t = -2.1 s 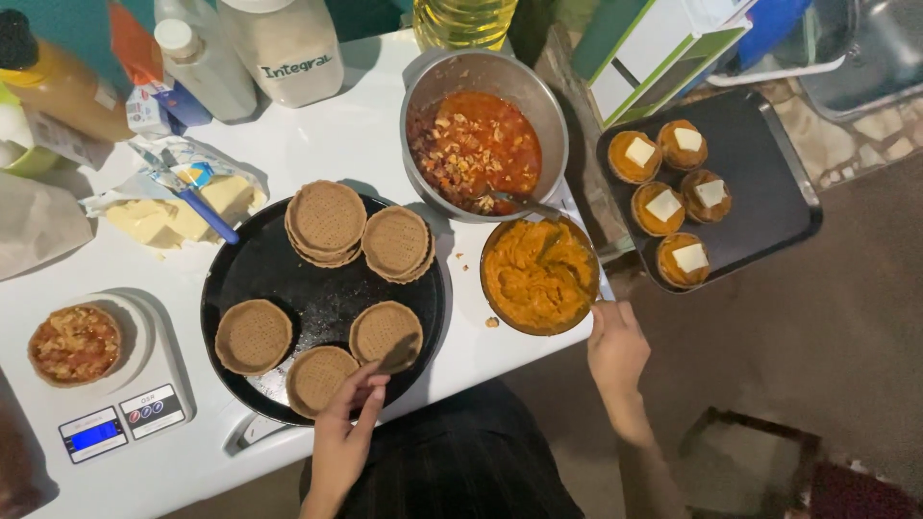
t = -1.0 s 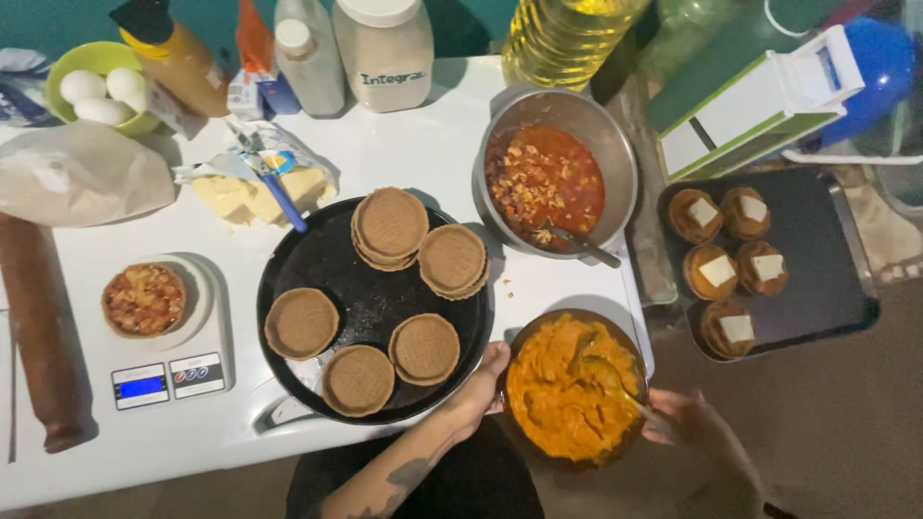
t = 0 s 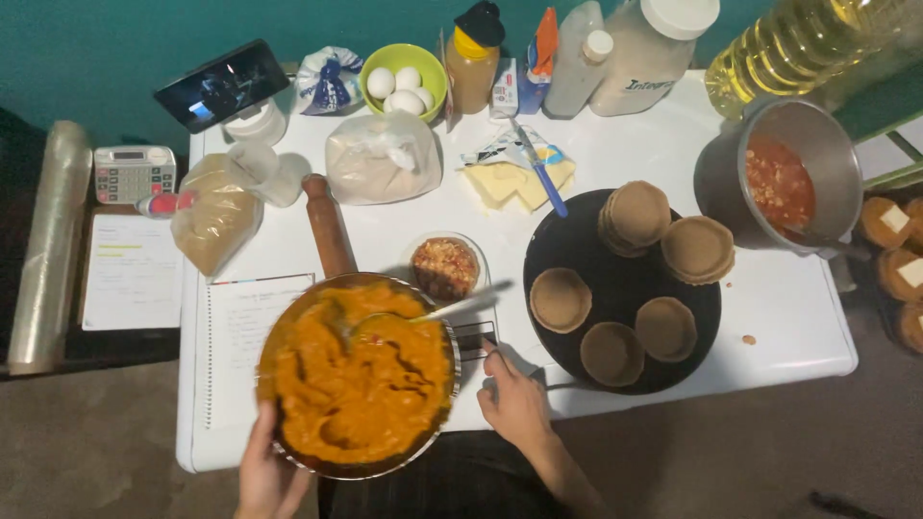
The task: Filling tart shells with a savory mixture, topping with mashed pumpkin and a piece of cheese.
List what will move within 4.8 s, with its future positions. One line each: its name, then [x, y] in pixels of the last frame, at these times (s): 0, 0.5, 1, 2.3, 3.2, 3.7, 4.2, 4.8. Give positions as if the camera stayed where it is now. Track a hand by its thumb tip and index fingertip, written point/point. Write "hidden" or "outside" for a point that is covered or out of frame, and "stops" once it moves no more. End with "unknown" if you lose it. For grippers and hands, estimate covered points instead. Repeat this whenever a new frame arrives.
glass bowl of mashed pumpkin: [359, 376] [273, 358] [342, 339] [390, 321] [299, 342] [299, 344] [283, 331] [335, 319]
metal spoon for pumpkin: [425, 316] [425, 316] [384, 292] [459, 320] [481, 292] [482, 288] [480, 251] [528, 287]
left hand: [264, 403]/[297, 380] [187, 398]/[223, 367] [249, 363]/[294, 336] [305, 336]/[342, 319] [207, 381]/[251, 352] [204, 387]/[250, 355] [183, 380]/[230, 341] [238, 364]/[284, 327]
right hand: [485, 389]/[487, 344] [472, 391]/[486, 353] [409, 286]/[434, 288] [483, 317]/[485, 343] [494, 320]/[496, 313] [492, 314]/[494, 310] [507, 273]/[496, 285] [564, 320]/[546, 337]

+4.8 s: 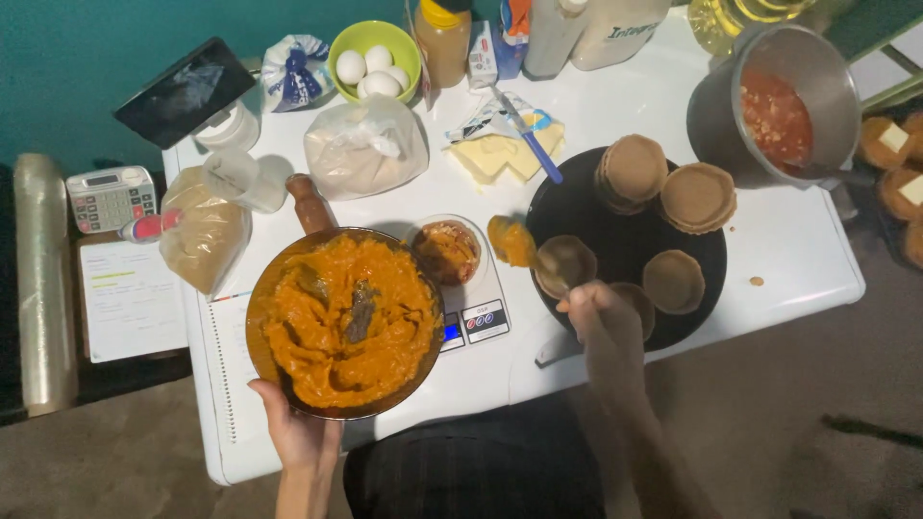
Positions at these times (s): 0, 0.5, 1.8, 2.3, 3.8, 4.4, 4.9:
glass bowl of mashed pumpkin: [345, 323] [388, 314] [352, 305] [288, 327] [762, 291] [811, 266] [791, 264]
metal spoon for pumpkin: [539, 265] [462, 338] [479, 293] [486, 273] [858, 308] [860, 316] [831, 322]
left hand: [252, 381]/[293, 337] [321, 386]/[345, 340] [280, 369]/[312, 336] [219, 400]/[252, 357] [697, 281]/[709, 282] [766, 248]/[758, 245] [734, 263]/[735, 246]
right hand: [581, 294]/[564, 314] [481, 354]/[490, 352] [509, 318]/[501, 331] [501, 296]/[506, 297] [895, 334]/[862, 344] [869, 335]/[865, 346] [848, 353]/[847, 347]

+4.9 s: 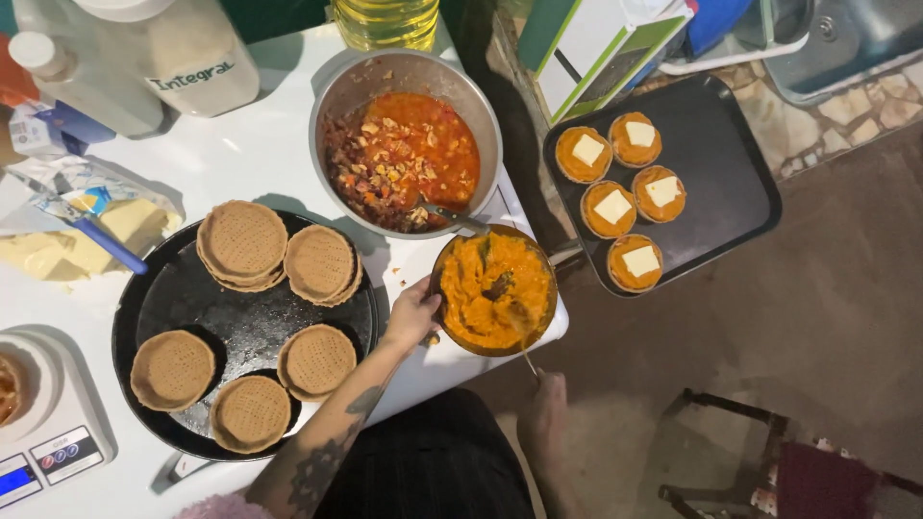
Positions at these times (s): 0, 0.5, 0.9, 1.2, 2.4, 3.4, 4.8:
glass bowl of mashed pumpkin: [495, 290] [494, 287] [503, 283] [521, 295] stops
metal spoon for pumpkin: [525, 355] [543, 347] [546, 334] [450, 347] [35, 437] outside [31, 426]
tart shell with savory filling: [9, 389] [9, 389] [9, 389] [9, 389] [42, 414] [34, 412] [25, 415]
left hand: [438, 297]/[444, 274] [437, 292]/[441, 269] [451, 289]/[447, 273] [318, 404]/[310, 361] [65, 461]/outside [56, 455]/outside [51, 458]/outside
right hand: [539, 388]/[536, 382] [549, 374]/[546, 381] [549, 363]/[542, 369] [457, 364]/[442, 369] [50, 461]/[68, 448] outside/[3, 435] [55, 444]/[63, 427]

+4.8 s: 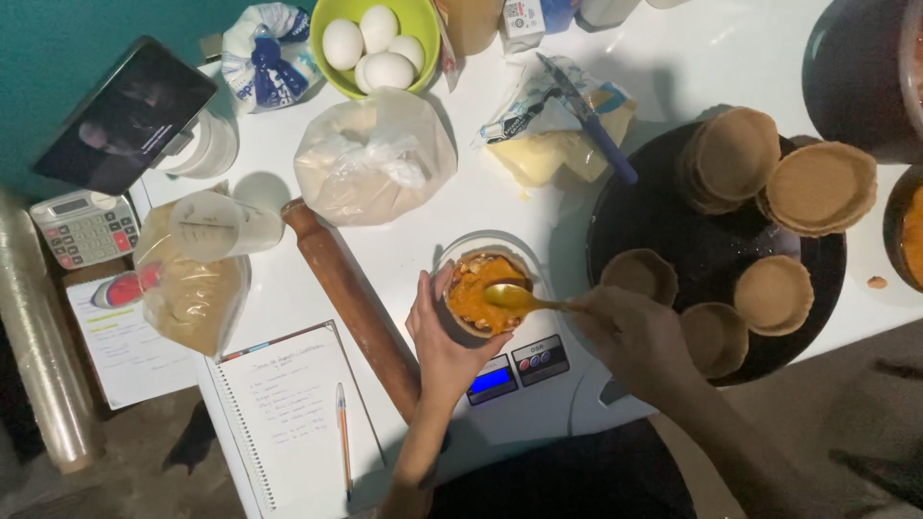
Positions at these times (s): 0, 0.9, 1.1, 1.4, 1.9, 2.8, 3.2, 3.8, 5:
metal spoon for pumpkin: [537, 303] [554, 274] [550, 322] [530, 324] [532, 312] [524, 277] [535, 275] [501, 296] [480, 337]
left hand: [511, 335]/[422, 272] [508, 335]/[419, 271] [508, 337]/[417, 271] [503, 337]/[417, 274] [502, 334]/[416, 276] [504, 334]/[416, 277] [504, 337]/[416, 277] [502, 335]/[411, 279] [494, 335]/[399, 282]
right hand: [575, 321]/[571, 307] [588, 286]/[587, 275] [586, 343]/[584, 339] [568, 335]/[561, 326] [580, 319]/[563, 316] [564, 297]/[547, 288] [564, 290]/[570, 281] [529, 324]/[521, 307] [497, 400]/[485, 375]

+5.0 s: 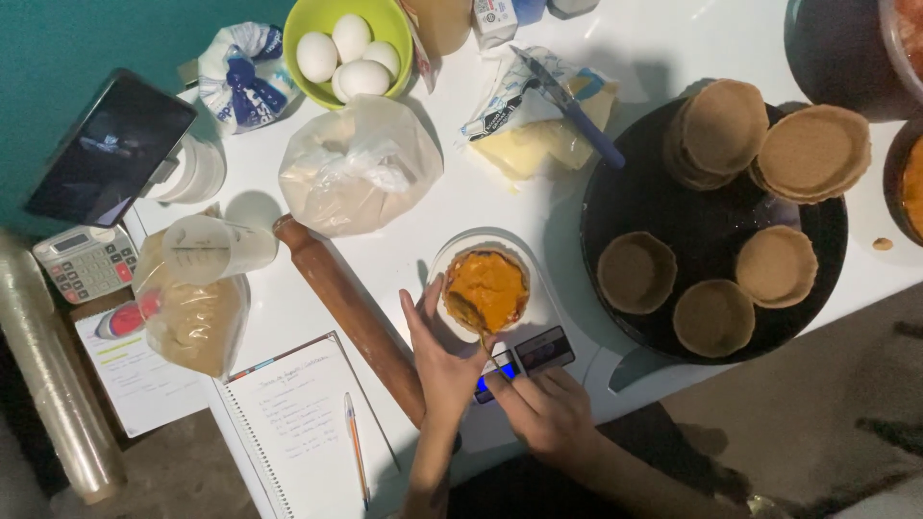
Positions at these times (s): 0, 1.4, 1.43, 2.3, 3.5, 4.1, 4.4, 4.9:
metal spoon for pumpkin: [483, 336] [536, 301] [535, 298] [515, 256] [892, 251] outside outside outside
left hand: [498, 333]/[397, 289] [498, 338]/[402, 288] [499, 338]/[402, 287] [498, 338]/[398, 286] [337, 455]/[264, 458] [525, 430]/[446, 441] [588, 457]/[524, 446] [574, 493]/[517, 466]
right hand: [506, 397]/[491, 374] [591, 323]/[579, 311] [590, 319]/[578, 308] [542, 259]/[533, 254] outside/[907, 289] outside outside [762, 208]/[768, 171]

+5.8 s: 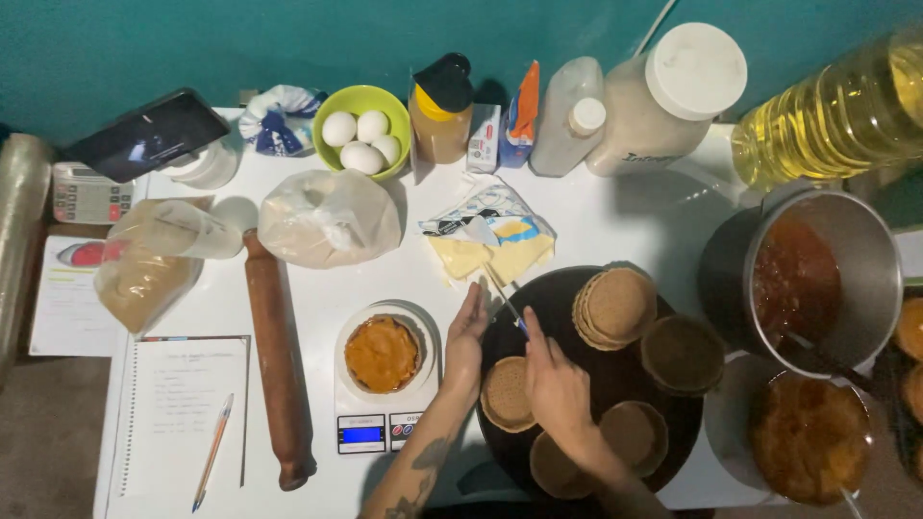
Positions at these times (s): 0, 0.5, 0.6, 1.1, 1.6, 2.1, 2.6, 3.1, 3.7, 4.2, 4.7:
left hand: [484, 313]/[478, 284] [493, 303]/[481, 272] stops
right hand: [530, 347]/[534, 312] [534, 353]/[519, 311] [534, 355]/[517, 313] [533, 351]/[519, 310] [532, 352]/[516, 312] [533, 350]/[518, 309] [532, 349]/[519, 309] [537, 354]/[518, 306] [544, 353]/[522, 306] [535, 349]/[521, 302] [531, 341]/[520, 292]

